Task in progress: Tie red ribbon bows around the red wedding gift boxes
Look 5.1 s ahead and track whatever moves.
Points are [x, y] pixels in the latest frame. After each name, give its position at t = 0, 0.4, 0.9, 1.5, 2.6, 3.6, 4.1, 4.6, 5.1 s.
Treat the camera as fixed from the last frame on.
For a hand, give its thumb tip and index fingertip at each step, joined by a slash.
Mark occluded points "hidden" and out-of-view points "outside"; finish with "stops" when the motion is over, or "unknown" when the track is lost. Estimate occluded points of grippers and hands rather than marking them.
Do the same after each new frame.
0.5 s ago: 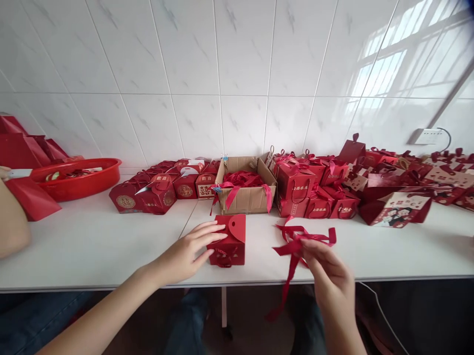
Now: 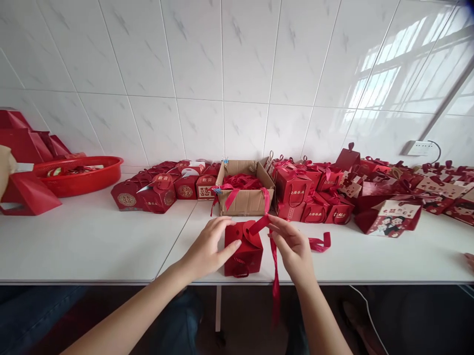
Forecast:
red satin ribbon: [270, 229] [274, 234] [270, 233] [263, 224] [241, 195] [245, 242] [252, 249] [255, 250] [237, 231]
left hand: [237, 242]/[239, 228] [240, 241]/[243, 229] [244, 235]/[245, 229] [246, 230]/[248, 232] [228, 197]/[227, 200] [215, 231]/[211, 225] [225, 229]/[220, 223] [231, 227]/[227, 233] [176, 205]/[173, 209]
right hand: [273, 232]/[268, 219] [277, 232]/[273, 223] [266, 221]/[270, 219] [262, 219]/[265, 217] [241, 186]/[241, 196] [237, 224]/[238, 235] [235, 223]/[235, 233] [233, 227]/[236, 233] [263, 232]/[263, 233]

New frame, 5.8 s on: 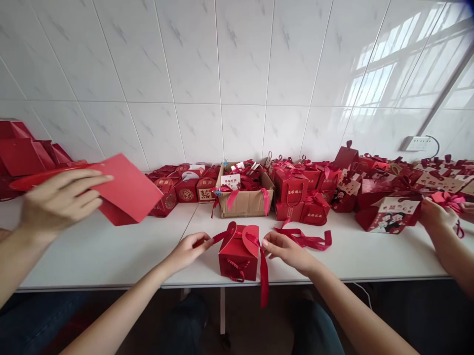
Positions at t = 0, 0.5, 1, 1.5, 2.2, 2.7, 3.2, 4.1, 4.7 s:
red satin ribbon: [243, 236] [246, 239] [247, 234] [245, 235] [246, 227] [250, 220] [251, 210] [248, 192] [251, 191]
left hand: [214, 238]/[211, 247] [218, 239]/[199, 252] [216, 245]/[210, 246] [219, 253]/[222, 266] [209, 192]/[216, 194] [227, 180]/[233, 181] [232, 160]/[242, 160] [254, 164]/[257, 162] [252, 172]/[232, 139]
right hand: [261, 242]/[264, 250] [267, 244]/[272, 257] [272, 229]/[276, 231] [268, 239]/[264, 254] [280, 194]/[272, 194] [270, 176]/[273, 190] [262, 165]/[262, 180] [247, 171]/[247, 179] [250, 163]/[247, 170]

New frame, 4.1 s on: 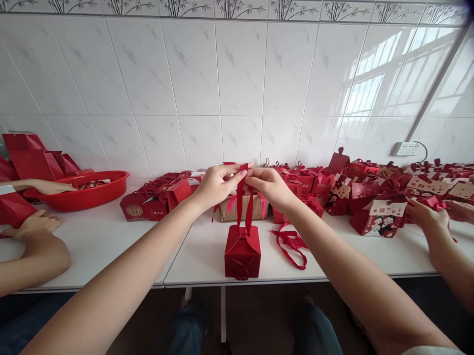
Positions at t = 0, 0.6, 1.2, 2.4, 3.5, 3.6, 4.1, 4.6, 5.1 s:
red satin ribbon: [244, 195] [247, 195] [244, 203] [243, 236] [245, 238] [245, 237] [244, 237] [246, 239] [251, 230]
left hand: [249, 172]/[252, 169] [247, 178]/[231, 150] [242, 191]/[247, 199] unknown
right hand: [242, 177]/[243, 184] [246, 170]/[243, 176] [245, 201]/[248, 206] [300, 239]/[300, 239] [260, 236]/[264, 238] [258, 236]/[264, 240] [261, 234]/[273, 248] [264, 237]/[276, 246] [263, 226]/[259, 228]

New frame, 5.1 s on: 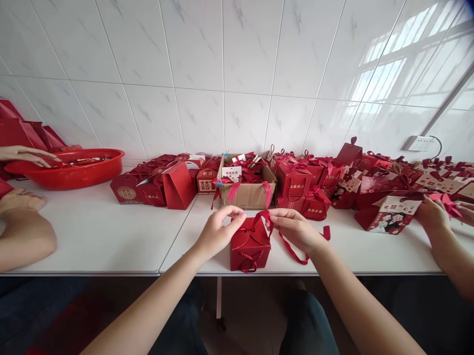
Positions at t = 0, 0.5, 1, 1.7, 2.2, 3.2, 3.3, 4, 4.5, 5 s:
red gift box with gold emblem: [250, 246] [250, 246] [250, 246] [251, 249] [250, 252] [248, 252] [248, 252] [248, 254] [247, 257] [246, 259]
red satin ribbon: [256, 222] [256, 222] [253, 225] [247, 218] [253, 224] [249, 225] [249, 225] [252, 232] stops
left hand: [245, 215]/[246, 217] [255, 211]/[254, 211] [240, 227]/[234, 240] [245, 213]/[251, 214] [250, 202]/[247, 205] [247, 227]/[246, 226] [246, 226]/[246, 226] [241, 226]/[249, 226] [246, 225]/[251, 225] [248, 230]/[250, 233]
right hand: [271, 219]/[266, 221] [254, 220]/[254, 221] [254, 219]/[256, 226] [252, 226]/[247, 230] [248, 223]/[248, 234] [252, 226]/[248, 228] [252, 228]/[245, 228] [251, 227]/[249, 233] [249, 228]/[252, 242] [250, 227]/[248, 237]

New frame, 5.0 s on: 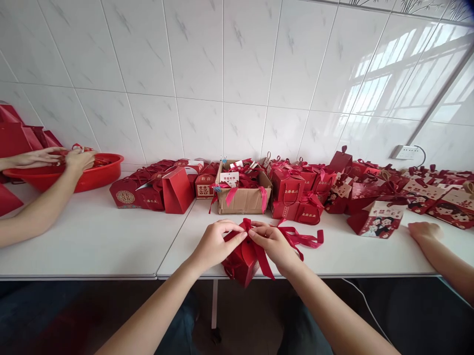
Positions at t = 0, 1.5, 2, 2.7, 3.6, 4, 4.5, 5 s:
red satin ribbon: [247, 232] [239, 238] [238, 238] [237, 241] [247, 236] [249, 236] stops
left hand: [244, 232]/[247, 235] [241, 225]/[244, 227] [242, 224]/[240, 228] [245, 231]/[237, 231] [254, 233]/[241, 235] [253, 235]/[243, 235] [252, 239]/[242, 234] [253, 233]/[239, 241]
right hand: [246, 229]/[244, 239] [261, 237]/[242, 248] [259, 238]/[241, 248] [256, 237]/[242, 250] [252, 232]/[255, 225] [253, 227]/[261, 234] stops

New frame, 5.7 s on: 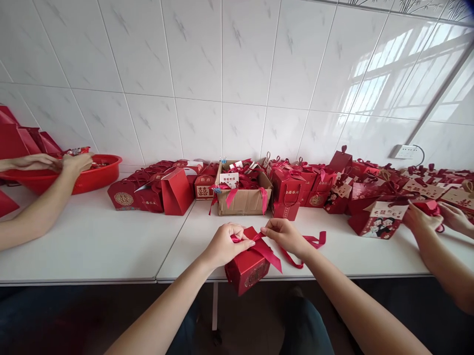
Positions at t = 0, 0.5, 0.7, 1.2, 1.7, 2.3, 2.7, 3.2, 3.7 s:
red gift box with gold emblem: [247, 263] [247, 262] [247, 262] [246, 263] [245, 264] [245, 264] [245, 263] [246, 261] [252, 255]
red satin ribbon: [256, 241] [255, 241] [251, 244] [239, 247] [239, 246] [240, 250] [240, 249] [247, 246] [251, 242]
left hand: [253, 241]/[234, 243] [253, 243]/[243, 235] [232, 237]/[226, 230] [230, 249]/[227, 264] [228, 243]/[225, 258] [235, 261]/[227, 280] [234, 262]/[226, 281] [202, 255]/[203, 254] [207, 248]/[206, 240]
right hand: [259, 228]/[270, 236] [262, 231]/[268, 238] [265, 224]/[261, 223] [235, 247]/[251, 243] [245, 246]/[251, 247] [246, 242]/[254, 245] [245, 241]/[252, 245] [277, 274]/[263, 225] [264, 280]/[268, 224]

